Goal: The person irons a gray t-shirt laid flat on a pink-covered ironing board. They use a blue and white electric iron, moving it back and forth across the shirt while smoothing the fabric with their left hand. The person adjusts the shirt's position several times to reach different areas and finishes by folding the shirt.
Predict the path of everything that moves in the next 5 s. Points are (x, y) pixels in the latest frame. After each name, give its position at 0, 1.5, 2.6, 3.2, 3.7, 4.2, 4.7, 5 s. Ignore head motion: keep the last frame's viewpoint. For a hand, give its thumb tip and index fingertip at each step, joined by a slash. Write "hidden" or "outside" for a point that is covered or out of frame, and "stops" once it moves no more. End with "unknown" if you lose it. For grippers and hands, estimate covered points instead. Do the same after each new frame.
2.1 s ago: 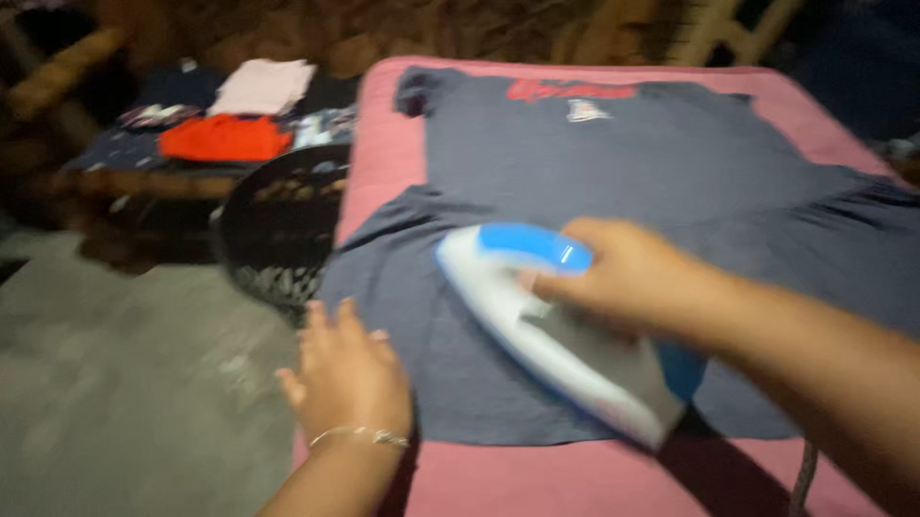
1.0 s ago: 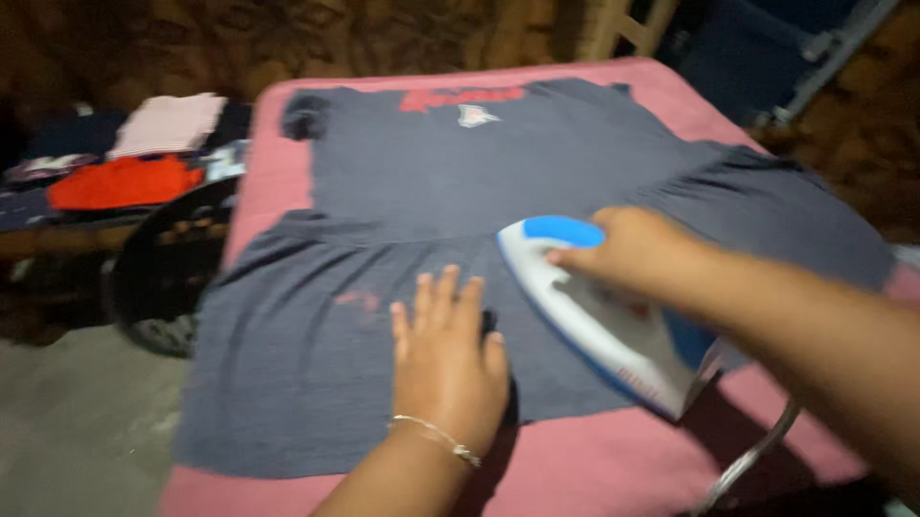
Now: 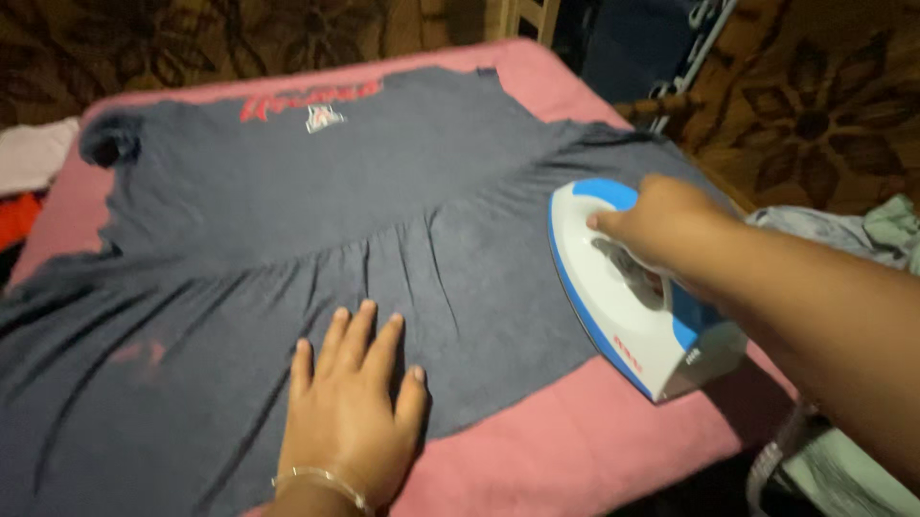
blue and white electric iron: (640, 287) (543, 275) (663, 204) (607, 293) (628, 245) (486, 274) (398, 325) (361, 325)
left hand: (415, 373)/(393, 311) (428, 379)/(400, 311) (379, 306)/(343, 272) (378, 315)/(341, 277) (362, 314)/(324, 276) (261, 350)/(223, 301) (169, 386)/(108, 342) (137, 394)/(63, 356)
right hand: (586, 221)/(634, 218) (501, 255)/(518, 227) (631, 178)/(651, 154) (578, 268)/(592, 247) (575, 206)/(612, 202) (434, 258)/(466, 237) (314, 308)/(370, 279) (286, 310)/(341, 289)

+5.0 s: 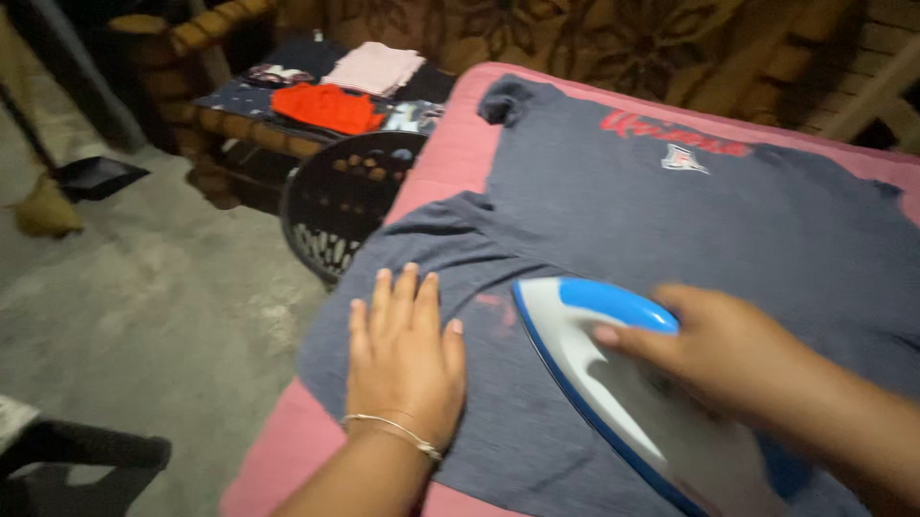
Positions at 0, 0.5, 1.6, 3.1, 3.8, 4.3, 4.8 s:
blue and white electric iron: (654, 395) (516, 305) (514, 350) (729, 389) (794, 413) (712, 450) (810, 394)
left hand: (453, 327)/(428, 270) (425, 319)/(376, 263) (386, 329)/(360, 288) (432, 298)/(426, 292) (545, 364)/(524, 300) (488, 330)/(485, 304) (537, 367)/(526, 313)
right hand: (600, 340)/(640, 345) (452, 250)/(499, 249) (452, 286)/(499, 271) (736, 394)/(752, 359) (729, 379)/(772, 370) (670, 462)/(674, 408) (755, 356)/(777, 335)

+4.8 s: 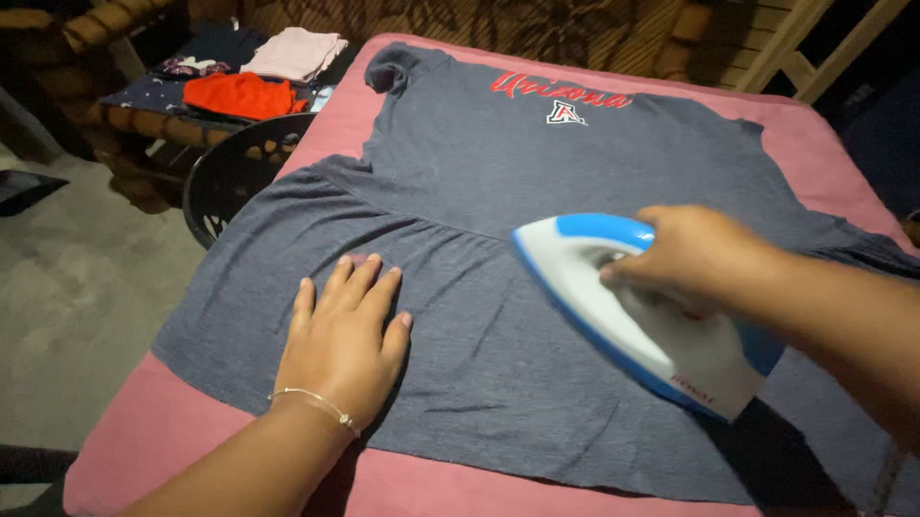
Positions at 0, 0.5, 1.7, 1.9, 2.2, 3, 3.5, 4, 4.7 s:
blue and white electric iron: (654, 309) (602, 421) (880, 389) (756, 419) (828, 383) (815, 380) (639, 300) (606, 250) (460, 243)
gray Arizona t-shirt: (539, 247) (539, 247) (539, 247) (539, 247) (539, 247) (539, 247) (539, 247) (523, 245) (555, 233)
left hand: (405, 320)/(394, 269) (432, 291)/(428, 256) (553, 350)/(530, 284) (560, 360)/(537, 292) (559, 357)/(540, 292) (552, 353)/(540, 291) (361, 269)/(342, 214) (333, 169)/(320, 174) (339, 199)/(328, 196)
right hand: (603, 280)/(629, 260) (590, 411)/(595, 381) (815, 331)/(835, 323) (705, 381)/(730, 358) (790, 341)/(820, 327) (788, 332)/(820, 316) (598, 237)/(628, 256) (572, 196)/(615, 199) (434, 204)/(470, 192)

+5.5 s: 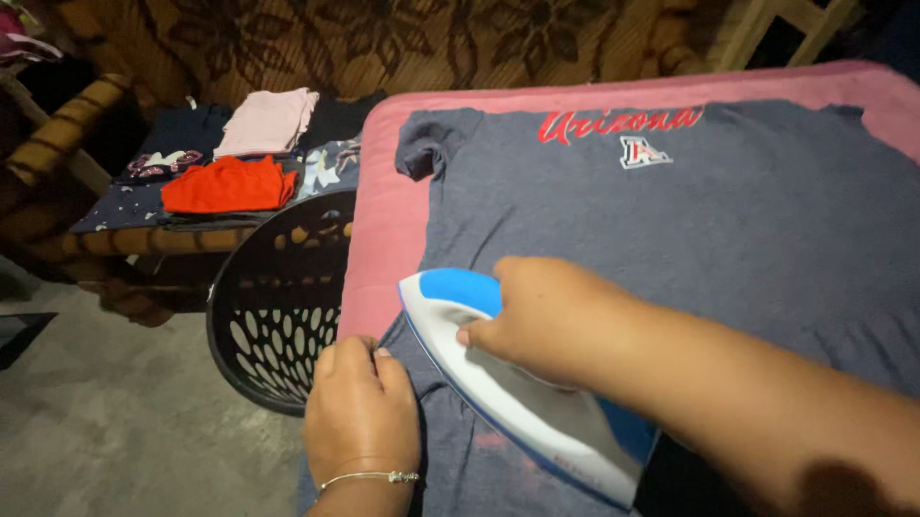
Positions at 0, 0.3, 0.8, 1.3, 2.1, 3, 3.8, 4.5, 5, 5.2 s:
blue and white electric iron: (529, 385) (662, 281) (537, 416) (769, 430) (723, 456) (847, 449) (850, 455) (726, 486) (701, 499) (654, 492)
gray Arizona t-shirt: (661, 337) (650, 353) (659, 348) (650, 345) (670, 335) stops
left hand: (382, 353)/(371, 350) (374, 352)/(357, 336) (367, 352)/(356, 351) (403, 461)/(382, 414) (416, 460)/(340, 398) (401, 439)/(347, 389) (390, 449)/(341, 393) (386, 453)/(346, 400) (384, 457)/(347, 403) (382, 463)/(344, 407)
right hand: (470, 343)/(510, 315) (617, 237)/(648, 215) (485, 380)/(516, 357) (694, 376)/(722, 356) (642, 408)/(665, 377) (770, 399)/(790, 366) (778, 410)/(781, 378) (631, 452)/(679, 417) (597, 460)/(664, 432) (550, 450)/(606, 424)

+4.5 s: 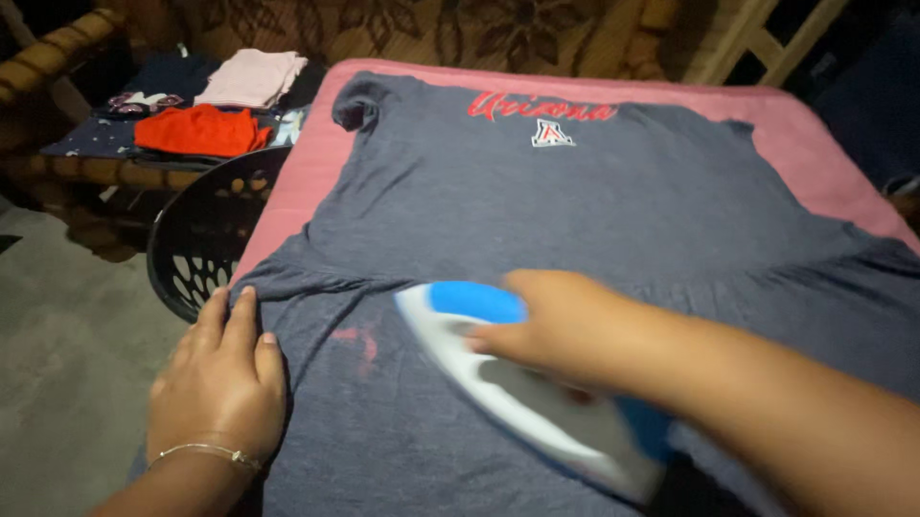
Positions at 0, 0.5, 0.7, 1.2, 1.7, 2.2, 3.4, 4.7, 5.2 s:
blue and white electric iron: (532, 385) (506, 388) (470, 377) (670, 388) (454, 397) (465, 387) (562, 496) (897, 387) outside
left hand: (269, 335)/(245, 287) (266, 337)/(243, 288) (263, 341)/(240, 291) (270, 336)/(248, 287) (268, 347)/(242, 294) (265, 362)/(245, 313) (360, 428)/(352, 359) (641, 374)/(658, 319) (636, 370)/(654, 313)
right hand: (461, 346)/(515, 335) (430, 345)/(497, 340) (390, 328)/(450, 326) (600, 327)/(641, 333) (363, 348)/(431, 345) (386, 333)/(447, 332) (479, 432)/(545, 414) (841, 336)/(858, 293) (889, 387)/(904, 370)

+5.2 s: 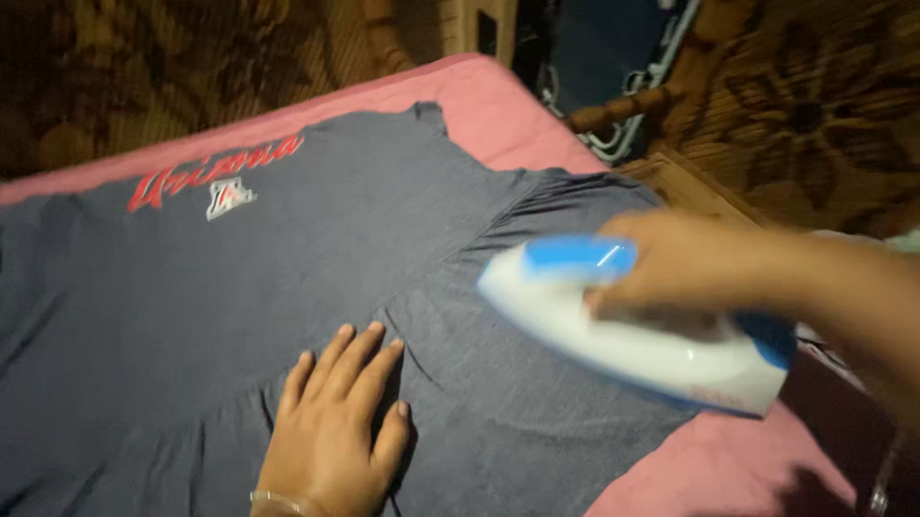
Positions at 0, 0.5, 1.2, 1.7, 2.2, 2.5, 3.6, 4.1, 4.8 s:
blue and white electric iron: (644, 323) (624, 324) (633, 343) (556, 361) (228, 436) (398, 277) (216, 310) (168, 298) (118, 454)
gray Arizona t-shirt: (323, 352) (323, 352) (323, 352) (323, 352) (323, 352) (323, 352) (318, 406) (304, 405) (286, 387)
left hand: (398, 408)/(393, 337) (423, 389)/(414, 319) (421, 387)/(409, 332) (145, 415)/(117, 351) (113, 436)/(85, 382) (106, 441)/(82, 384) outside outside outside
right hand: (591, 300)/(605, 270) (574, 290)/(596, 270) (565, 303)/(594, 294) (505, 290)/(545, 274) (179, 418)/(243, 365) (366, 249)/(402, 236) (148, 300)/(183, 266) (73, 300)/(127, 256) (4, 426)/(106, 358)

